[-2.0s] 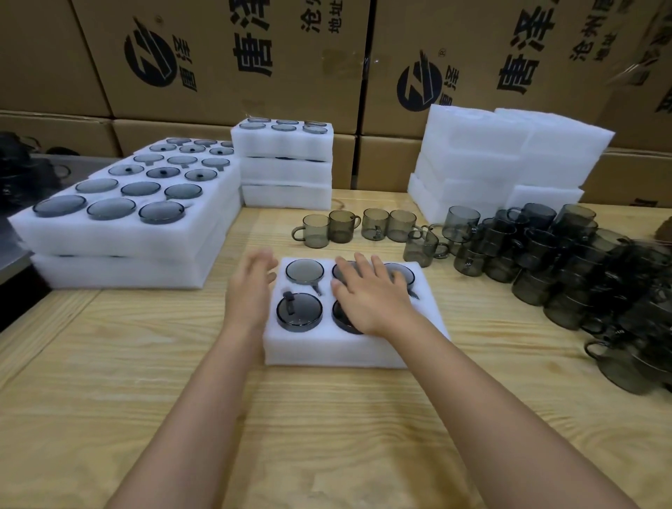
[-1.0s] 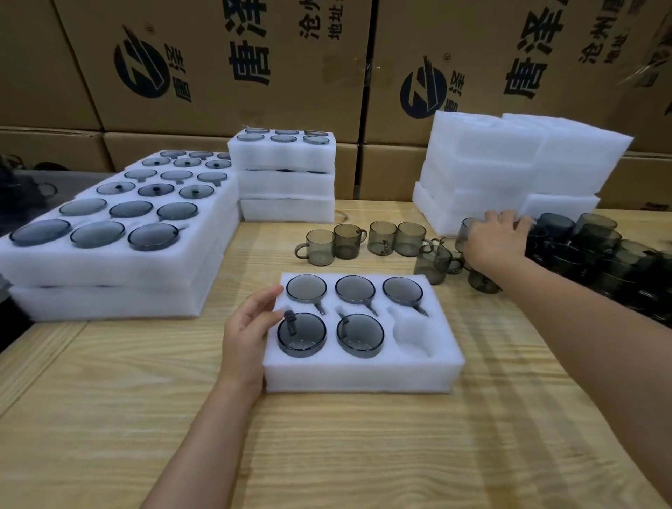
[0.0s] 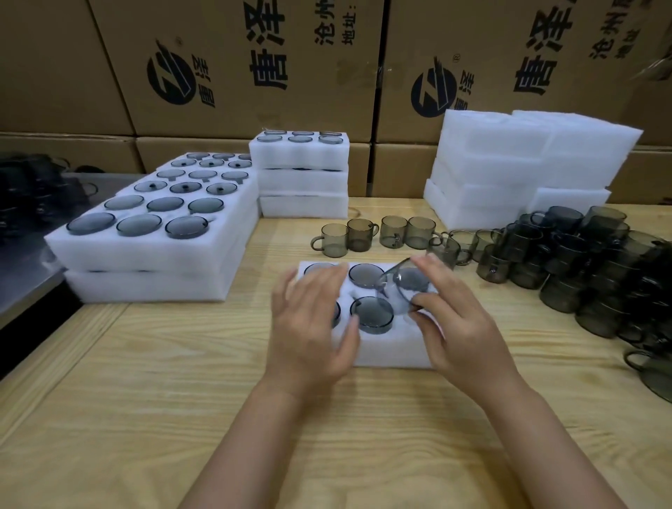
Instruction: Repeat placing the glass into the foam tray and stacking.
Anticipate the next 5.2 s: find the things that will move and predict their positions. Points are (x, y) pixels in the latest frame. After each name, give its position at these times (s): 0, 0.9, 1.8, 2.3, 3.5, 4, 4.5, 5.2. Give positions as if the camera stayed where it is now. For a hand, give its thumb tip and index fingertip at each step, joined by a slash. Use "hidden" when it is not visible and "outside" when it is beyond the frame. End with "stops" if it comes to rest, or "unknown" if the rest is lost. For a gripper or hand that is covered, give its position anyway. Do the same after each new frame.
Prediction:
smoky glass mug: (404, 285) (393, 302) (428, 304) (423, 308) (412, 317) (330, 217) stops
smoky glass mug: (334, 240) (334, 240) (334, 240) (334, 240) (334, 240) (334, 240) (339, 242) (406, 261)
dark smoky glass mug: (360, 234) (360, 234) (360, 234) (360, 234) (360, 234) (360, 234) (362, 230) (391, 242)
left hand: (351, 310)/(343, 270) (406, 322)/(361, 291) (405, 328)/(389, 306) (405, 322)/(390, 307) (281, 265)/(284, 254) (218, 285)/(229, 278) stops
right hand: (414, 302)/(413, 307) (371, 324)/(397, 275) (420, 313)/(424, 268) (407, 319)/(411, 275) (400, 279)/(406, 258) (367, 249)/(381, 249) (340, 227)/(348, 244) (397, 228)/(411, 246)

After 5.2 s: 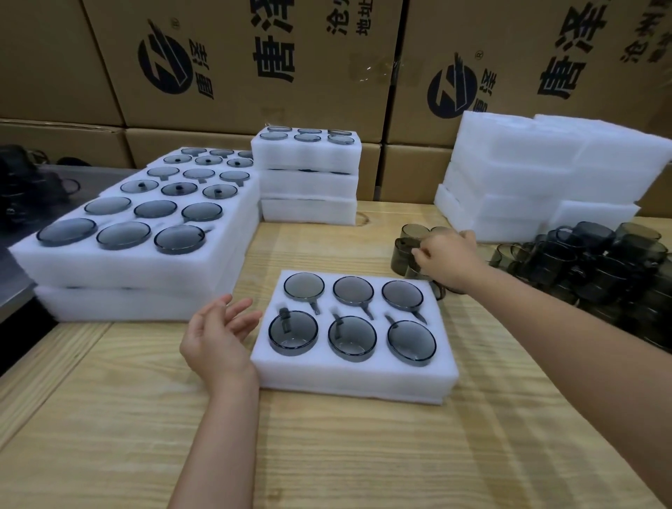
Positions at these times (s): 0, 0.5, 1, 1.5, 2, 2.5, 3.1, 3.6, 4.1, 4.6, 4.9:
white foam tray: (355, 338) (332, 323) (306, 254) (303, 231) stops
white foam tray: (519, 141) (519, 141) (519, 141) (519, 141) (519, 141) (512, 135) (491, 69) (362, 334) (396, 380) (404, 390) (404, 400)
left hand: (221, 307)/(229, 300) (187, 326)/(194, 313) (220, 318)/(225, 300) (242, 308)/(245, 295) (242, 312)/(249, 295) (245, 313)/(254, 296) (248, 308)/(257, 295) (252, 290)/(258, 295) (310, 308)/(307, 293) (320, 337)/(326, 317) (318, 340)/(329, 317)
right hand: (415, 242)/(430, 262) (334, 372)/(334, 291) (306, 281)/(314, 230) (304, 252)/(310, 210) (415, 164)/(430, 120) (504, 145)/(520, 126) (508, 148)/(514, 121) (493, 362)/(474, 341) (518, 411)/(492, 405) (506, 321)/(490, 329) (450, 288)/(452, 277)

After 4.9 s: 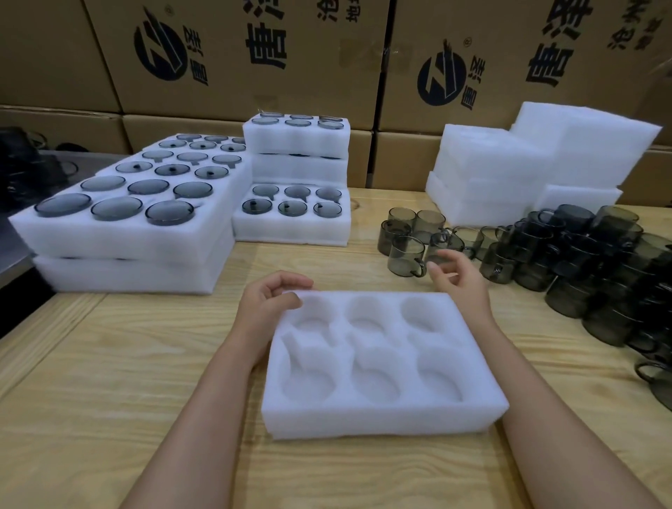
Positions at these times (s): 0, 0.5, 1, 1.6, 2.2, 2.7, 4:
white foam tray: (378, 362) (367, 346) stops
smoky glass mug: (406, 256) (414, 257) (377, 224) (309, 276) (313, 290) (312, 303) (324, 289)
left hand: (299, 307)/(311, 287) (304, 299)/(310, 277) (290, 274)/(293, 256) (300, 276)/(317, 264) (299, 285)/(317, 272) (303, 300)/(311, 289) (299, 299)/(296, 255)
right hand: (430, 264)/(433, 254) (424, 265)/(426, 268) (404, 225)/(405, 232) (329, 260)/(332, 260) (326, 289)/(307, 270) (325, 305)/(309, 275) (404, 220)/(399, 216)

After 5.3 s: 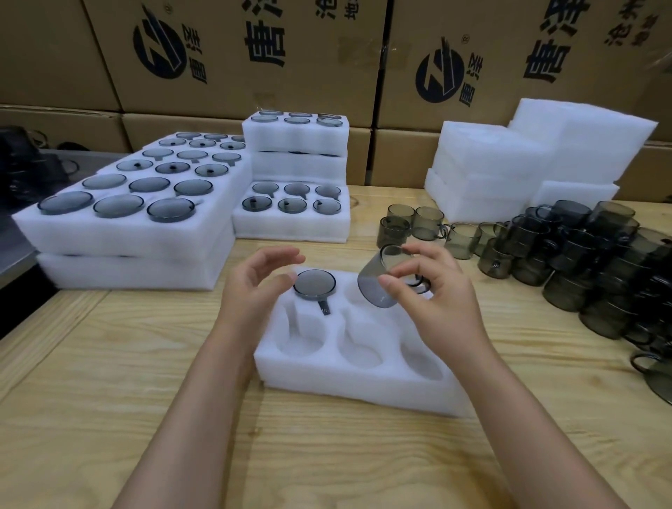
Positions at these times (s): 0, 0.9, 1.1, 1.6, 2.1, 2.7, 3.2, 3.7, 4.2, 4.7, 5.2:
smoky glass mug: (385, 277) (382, 271) (376, 278) (372, 283) (369, 288) (367, 299) (366, 293) stops
smoky glass mug: (522, 237) (522, 237) (522, 237) (522, 237) (522, 237) (522, 237) (522, 237) (522, 237) (519, 232) (492, 233) (426, 255)
left hand: (297, 278)/(300, 254) (358, 284)/(369, 238) (357, 288)/(365, 237) (356, 292)/(357, 251) (360, 275)/(358, 275) (347, 265)/(337, 269) (331, 257)/(330, 266) (295, 288)/(298, 270) (297, 289)/(297, 272) (292, 289)/(298, 271) (287, 280)/(293, 265)
right hand: (381, 278)/(386, 279) (400, 273)/(403, 237) (388, 278)/(392, 245) (380, 281)/(383, 254) (375, 283)/(377, 263) (369, 266)/(372, 270) (377, 261)/(365, 261) (363, 253)/(366, 277) (512, 238)/(534, 223) (498, 233)/(499, 228) (438, 262)/(439, 260)

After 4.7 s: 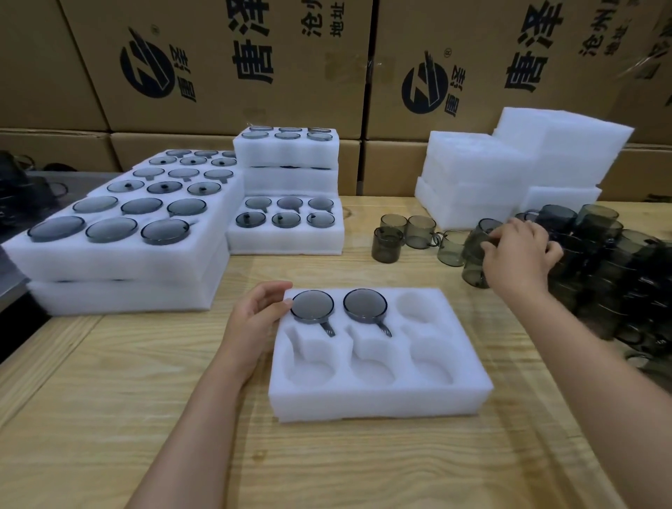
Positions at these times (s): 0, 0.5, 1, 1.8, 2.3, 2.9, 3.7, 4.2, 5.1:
smoky glass mug: (484, 241) (425, 269) (400, 288) (425, 287) (431, 301) (427, 308) (424, 308) (419, 304) (419, 304)
left hand: (290, 306)/(295, 287) (285, 297)/(291, 281) (414, 309)/(394, 247) (412, 295)/(399, 253) (400, 295)/(421, 271) (403, 307)/(409, 302) (370, 286)/(370, 252) (302, 313)/(298, 281) (300, 315)/(301, 284)
right hand: (490, 241)/(491, 236) (435, 274)/(436, 272) (402, 298)/(405, 288) (417, 282)/(433, 253) (418, 291)/(433, 262) (412, 313)/(419, 277) (421, 301)/(415, 287) (423, 298)/(414, 287) (469, 283)/(503, 272)

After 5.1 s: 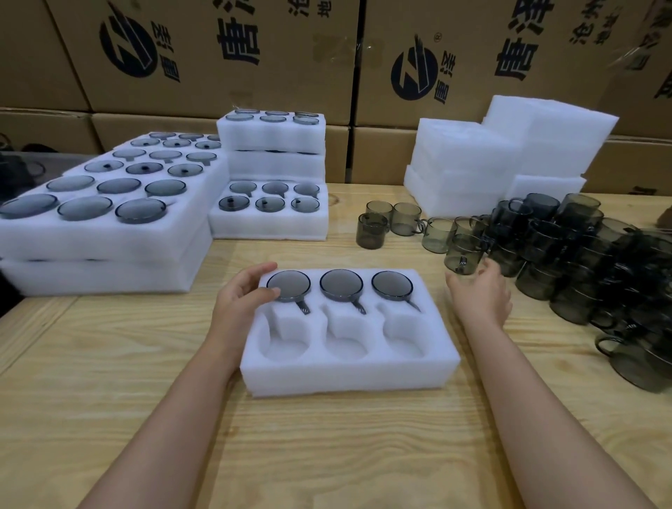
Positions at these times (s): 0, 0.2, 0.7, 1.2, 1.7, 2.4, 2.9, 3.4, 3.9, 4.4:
smoky glass mug: (463, 255) (460, 254) (454, 270) (359, 244) (300, 270) (302, 278) (288, 322) (288, 322) (292, 332) (297, 331)
left hand: (277, 296)/(280, 266) (278, 296)/(280, 267) (280, 289)/(279, 264) (274, 269)/(279, 256) (291, 294)/(296, 265) (266, 278)/(280, 264) (262, 277)/(281, 265) (253, 247)/(278, 242) (321, 274)/(330, 253) (314, 276)/(315, 248)
right hand: (450, 269)/(484, 258) (442, 268)/(473, 244) (439, 264)/(469, 268) (350, 246)/(362, 215) (293, 280)/(297, 229) (285, 289)/(286, 242) (286, 343)/(254, 296) (279, 273)/(275, 250) (288, 318)/(277, 265) (319, 282)/(296, 257)

